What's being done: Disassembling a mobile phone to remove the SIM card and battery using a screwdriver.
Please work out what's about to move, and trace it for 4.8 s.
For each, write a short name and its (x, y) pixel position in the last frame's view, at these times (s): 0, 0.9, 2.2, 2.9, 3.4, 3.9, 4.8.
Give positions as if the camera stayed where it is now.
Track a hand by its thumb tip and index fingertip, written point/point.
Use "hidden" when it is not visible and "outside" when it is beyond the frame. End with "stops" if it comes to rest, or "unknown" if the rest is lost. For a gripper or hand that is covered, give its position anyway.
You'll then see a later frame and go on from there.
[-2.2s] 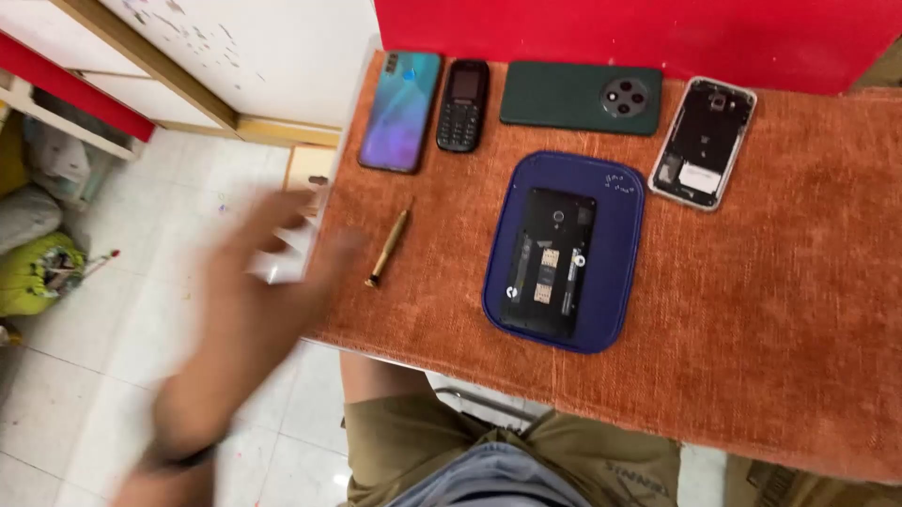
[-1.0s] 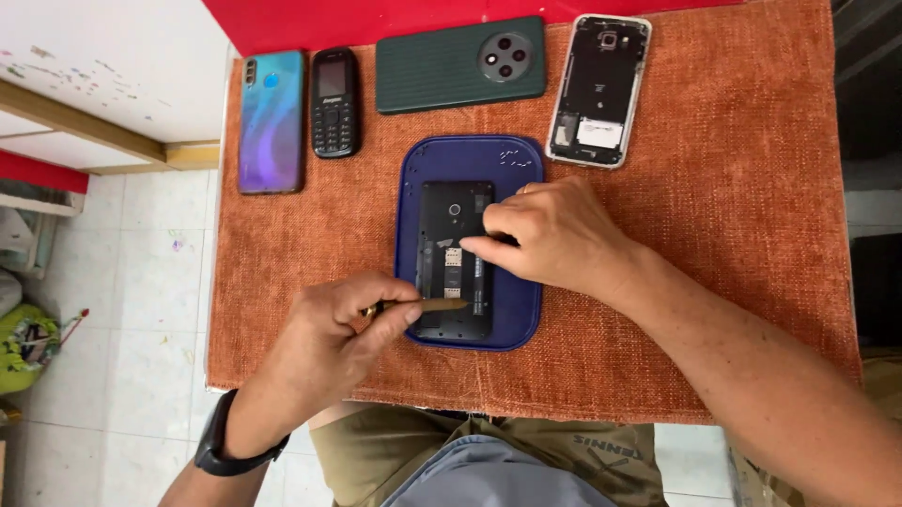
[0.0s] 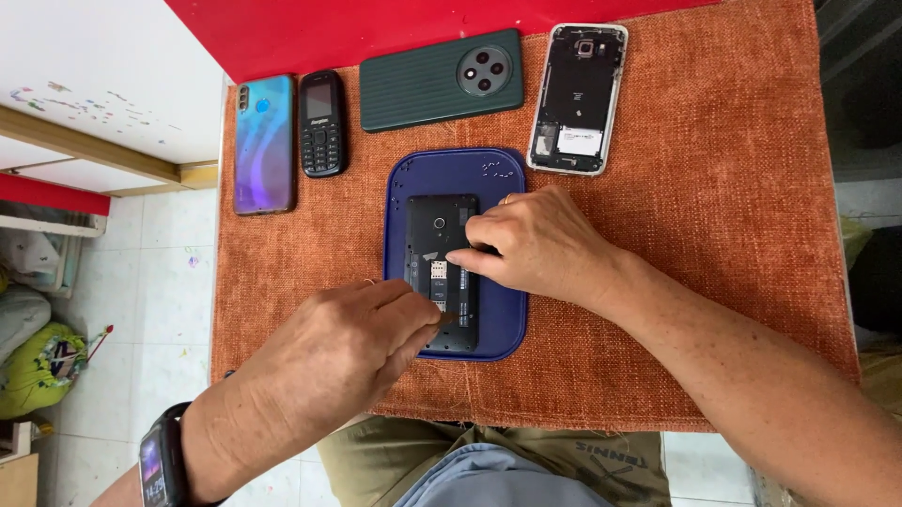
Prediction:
left hand: (435, 329)/(424, 331) (440, 323)/(439, 345) (454, 328)/(456, 333) (458, 322)/(461, 327) (467, 332)/(502, 305) (456, 344)/(488, 333) (449, 333)/(477, 318)

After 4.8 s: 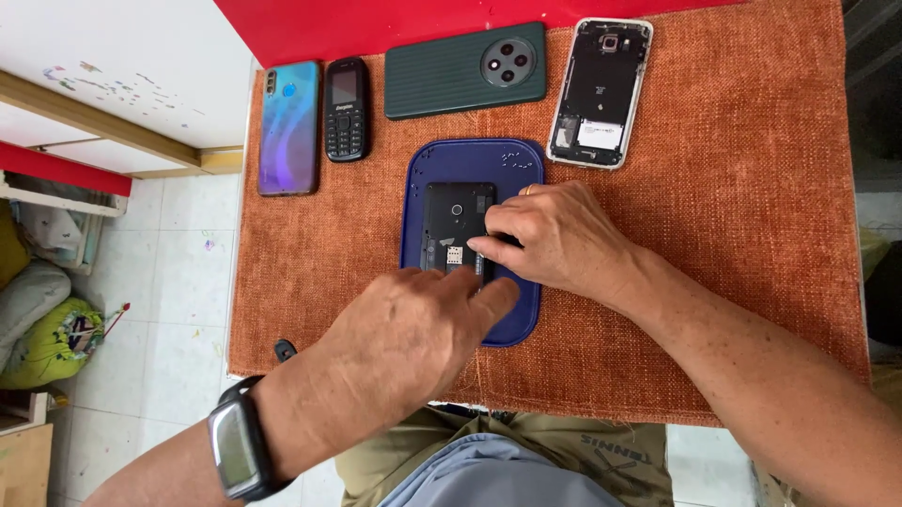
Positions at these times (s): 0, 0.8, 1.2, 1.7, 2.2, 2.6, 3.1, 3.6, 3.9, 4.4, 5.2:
left hand: (462, 315)/(489, 301) (472, 310)/(506, 289) (472, 319)/(516, 302) (457, 295)/(495, 275) (470, 297)/(489, 285) (462, 302)/(489, 285) (487, 305)/(487, 288) (468, 309)/(479, 300) (486, 298)/(459, 294) (467, 308)/(461, 315) (470, 309)/(461, 315)

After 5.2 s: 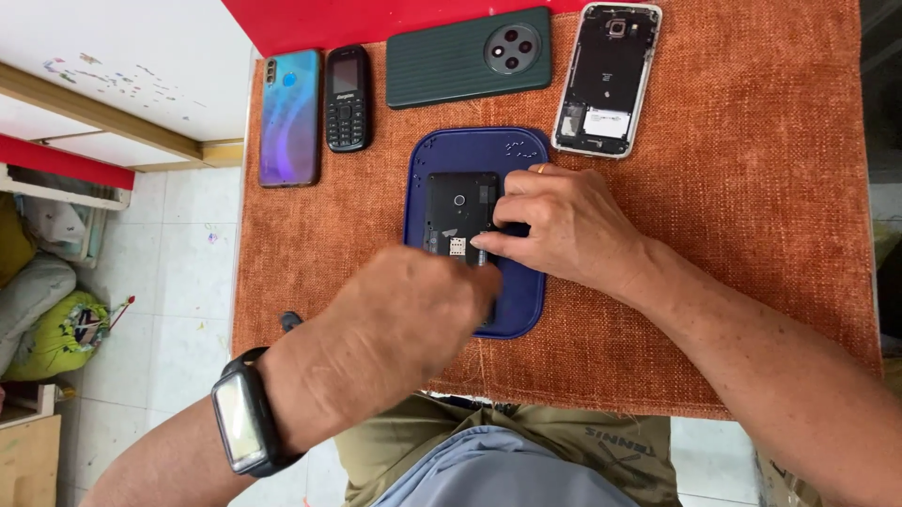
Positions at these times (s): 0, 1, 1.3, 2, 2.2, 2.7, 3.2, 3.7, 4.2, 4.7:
black phone with exposed SIM slots: (461, 248) (460, 238) (460, 239) (459, 225) (461, 236) (461, 231) (459, 216) (459, 229) (462, 237) (459, 223)
left hand: (474, 299)/(465, 306) (470, 293)/(477, 302) (471, 291)/(478, 309) (471, 285)/(467, 305) (482, 290)/(487, 294) (469, 283)/(466, 308) (468, 278)/(459, 312) (468, 282)/(470, 307) (471, 285)/(475, 308) (491, 269)/(499, 249)

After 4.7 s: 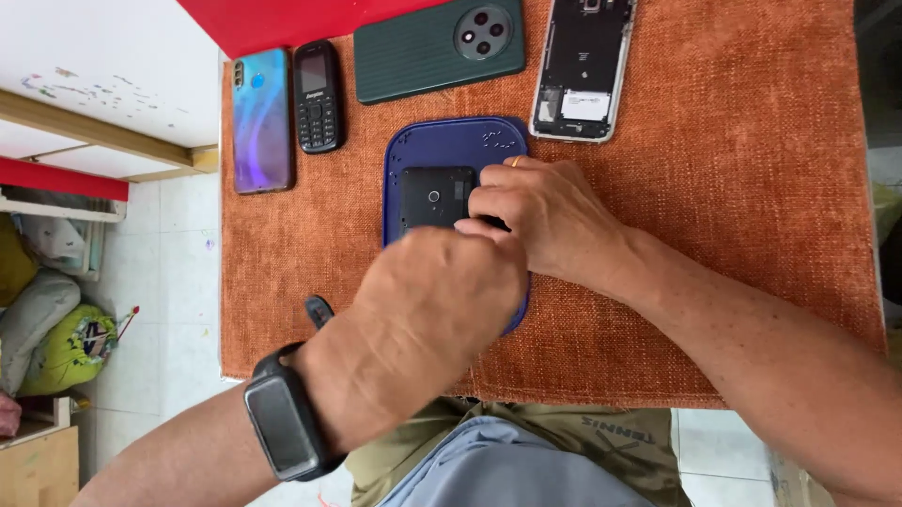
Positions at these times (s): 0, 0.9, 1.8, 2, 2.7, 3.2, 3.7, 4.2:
black phone with exposed SIM slots: (435, 221) (434, 236) stops
left hand: (468, 268)/(477, 245) (428, 292)/(427, 321) (440, 294)/(443, 316) (440, 313)/(456, 326) (441, 292)/(433, 312) (447, 299)/(426, 316) (436, 303)/(443, 312) (468, 296)/(435, 310)
right hand: (458, 222)/(505, 228) (456, 229)/(490, 220) (458, 232)/(489, 227) (457, 229)/(491, 228) (458, 230)/(486, 220) stops

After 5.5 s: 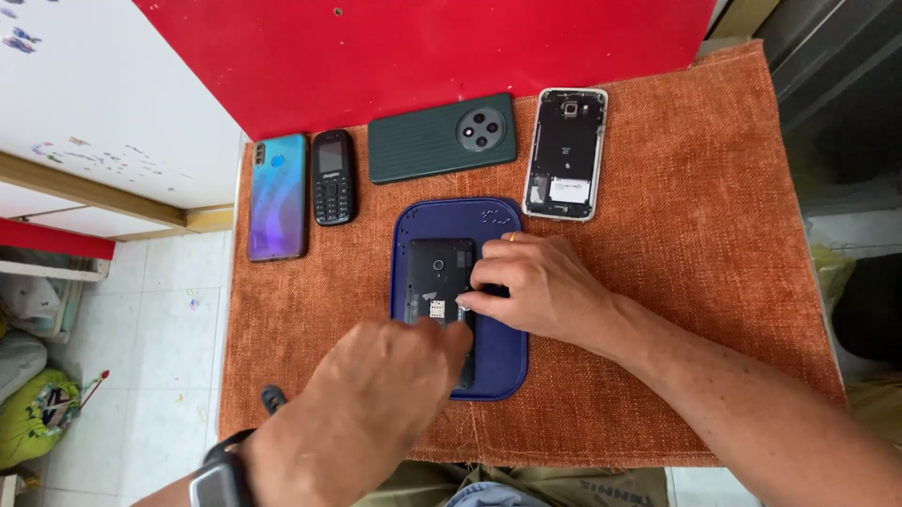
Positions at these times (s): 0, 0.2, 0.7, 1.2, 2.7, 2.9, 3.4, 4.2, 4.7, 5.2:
left hand: (423, 359)/(435, 364) (426, 373)/(438, 382) (444, 361)/(423, 371) (431, 355)/(440, 365) (473, 364)/(434, 376) (441, 367)/(447, 380) (450, 367)/(463, 370) (434, 370)/(445, 379) (457, 362)/(439, 385) (448, 369)/(437, 374)

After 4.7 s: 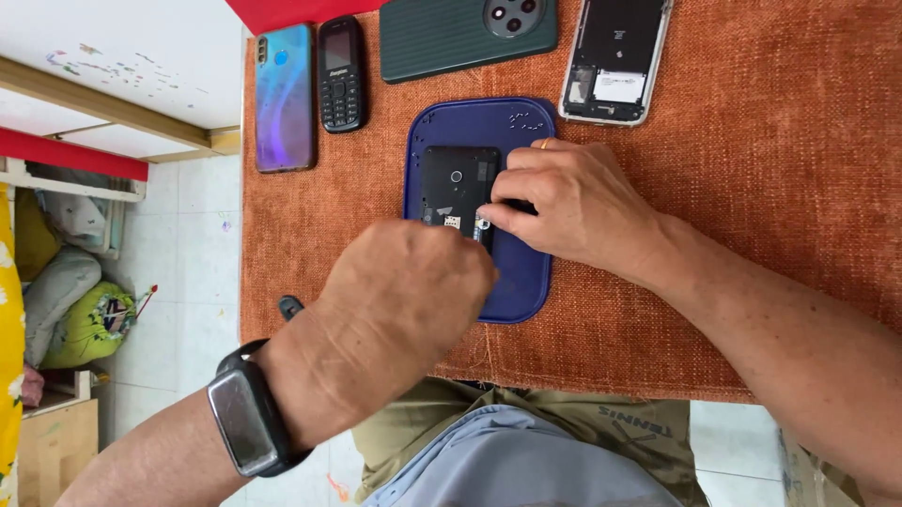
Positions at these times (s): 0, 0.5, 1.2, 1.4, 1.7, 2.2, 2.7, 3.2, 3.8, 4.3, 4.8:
left hand: (475, 277)/(455, 300) (466, 284)/(454, 289) (450, 278)/(443, 297) (478, 278)/(446, 295) (452, 287)/(449, 306) (464, 275)/(447, 294) (442, 279)/(442, 290) (462, 272)/(424, 297) (460, 269)/(431, 293) (439, 276)/(438, 285) (446, 280)/(451, 289)
right hand: (481, 206)/(508, 201) (483, 204)/(509, 200) (484, 205)/(509, 201) (492, 198)/(510, 198) (505, 175)/(515, 191) (485, 210)/(500, 185) (491, 217)/(481, 177) (486, 217)/(484, 176) (478, 240)/(478, 178) stops

